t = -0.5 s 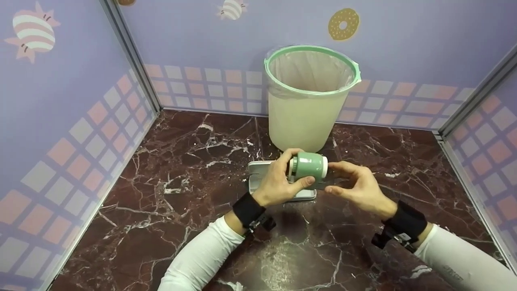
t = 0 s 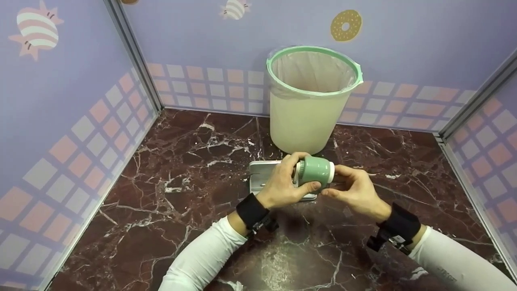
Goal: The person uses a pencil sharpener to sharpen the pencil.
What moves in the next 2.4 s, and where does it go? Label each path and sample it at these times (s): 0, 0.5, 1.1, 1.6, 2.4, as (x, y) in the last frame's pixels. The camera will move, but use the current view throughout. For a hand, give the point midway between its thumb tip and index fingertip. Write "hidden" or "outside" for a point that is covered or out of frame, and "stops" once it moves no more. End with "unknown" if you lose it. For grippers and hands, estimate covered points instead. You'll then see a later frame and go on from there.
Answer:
green and white pencil sharpener: (316, 171) (319, 170) (325, 176) (339, 183) (349, 186)
left hand: (313, 168) (317, 168) (321, 173) (329, 177) (339, 180)
right hand: (320, 178) (320, 176) (325, 179) (337, 185) (347, 187)

